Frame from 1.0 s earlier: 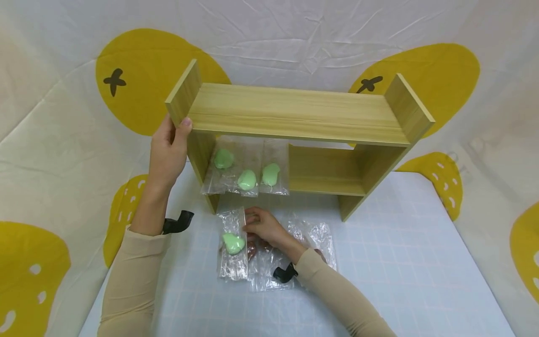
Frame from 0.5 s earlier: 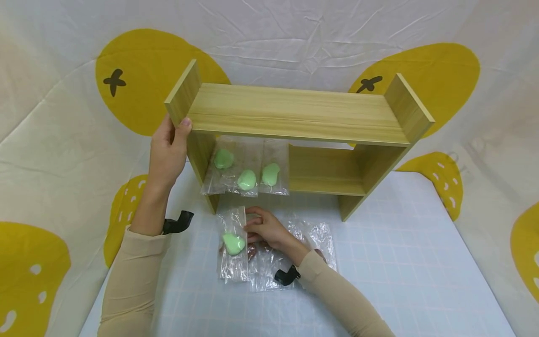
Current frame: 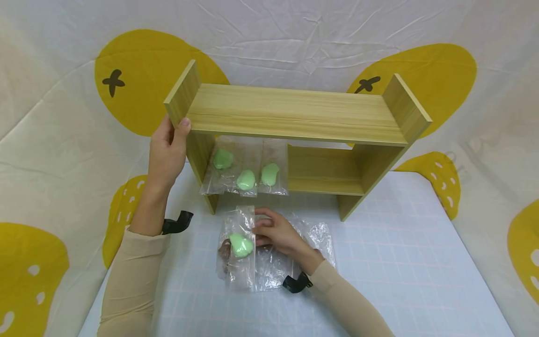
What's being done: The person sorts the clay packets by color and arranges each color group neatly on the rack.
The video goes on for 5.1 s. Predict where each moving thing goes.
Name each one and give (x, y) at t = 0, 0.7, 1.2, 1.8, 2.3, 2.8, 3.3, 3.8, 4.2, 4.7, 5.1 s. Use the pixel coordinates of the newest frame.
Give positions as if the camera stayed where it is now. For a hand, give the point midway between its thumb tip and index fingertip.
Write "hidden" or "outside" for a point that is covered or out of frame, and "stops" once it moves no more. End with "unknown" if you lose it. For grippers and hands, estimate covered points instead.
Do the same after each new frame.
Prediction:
green clay packet: (241, 246) (273, 250) (293, 222) (309, 197) (325, 183) (324, 183) (316, 185) (316, 185) (326, 183) (312, 184) (306, 185)
right hand: (251, 224) (284, 226) (311, 207) (328, 195) (342, 192) (340, 194) (341, 198) (352, 197) (359, 199) (333, 214) (306, 219)

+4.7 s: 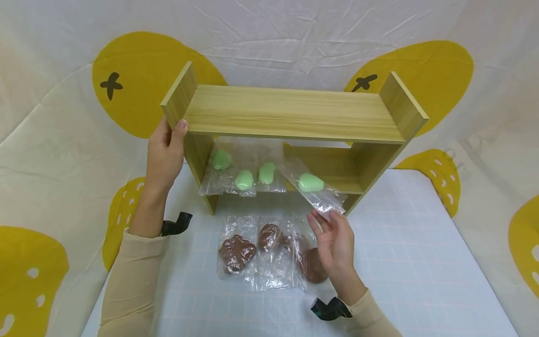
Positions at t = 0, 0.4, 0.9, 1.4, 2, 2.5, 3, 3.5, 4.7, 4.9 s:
green clay packet: (311, 183) (305, 185) (303, 171) (301, 166) stops
right hand: (332, 213) (305, 219) (300, 200) (298, 193) (301, 200) (306, 207) (318, 217) (331, 223) (327, 247) (324, 248)

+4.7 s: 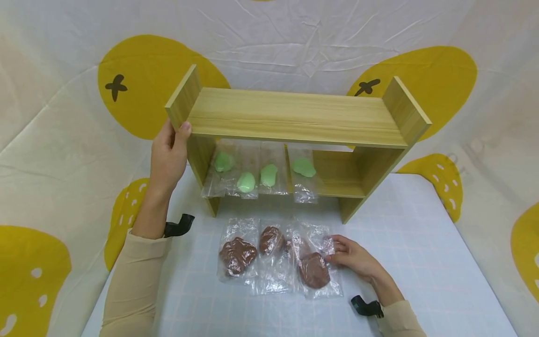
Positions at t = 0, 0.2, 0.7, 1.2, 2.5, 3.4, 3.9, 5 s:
oblong brown clay packet: (314, 268) (314, 267) (312, 268) (312, 268) (310, 267) (304, 237) (289, 200) (236, 112)
right hand: (328, 250) (326, 252) (328, 258) (326, 260) (324, 252) (325, 214) (309, 172) (260, 97)

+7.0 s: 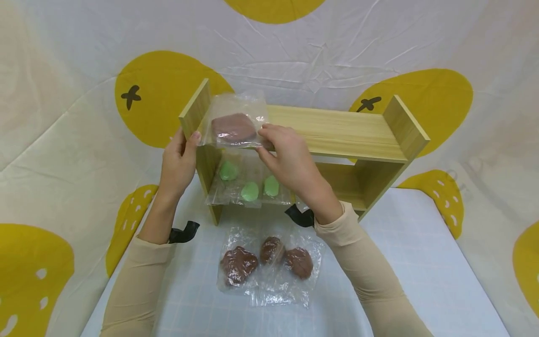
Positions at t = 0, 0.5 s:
right hand: (256, 141) (242, 141)

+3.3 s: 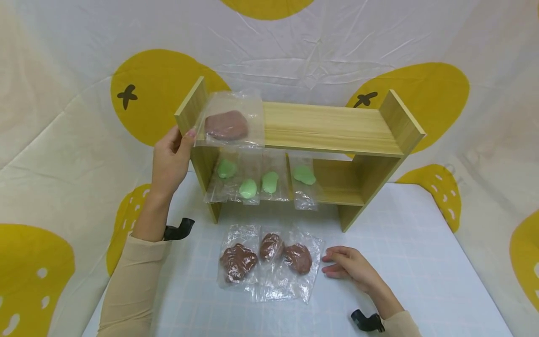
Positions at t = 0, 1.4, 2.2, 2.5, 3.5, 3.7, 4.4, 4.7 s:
rounded brown clay packet: (297, 258) (298, 255) (301, 251) (300, 250) (303, 241) (306, 227) (318, 173) (315, 150)
right hand: (328, 255) (316, 249) (310, 250) (310, 249) (319, 242) (324, 228) (340, 171) (337, 148)

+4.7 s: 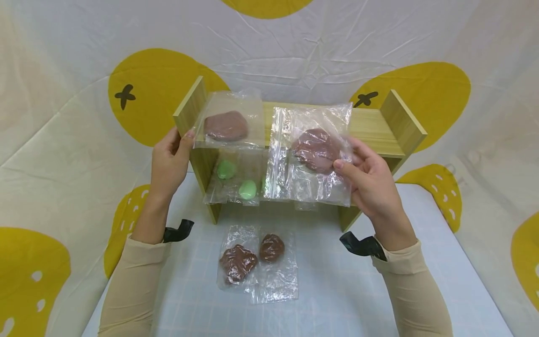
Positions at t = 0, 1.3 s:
rounded brown clay packet: (316, 152) (297, 112)
right hand: (338, 149) (310, 103)

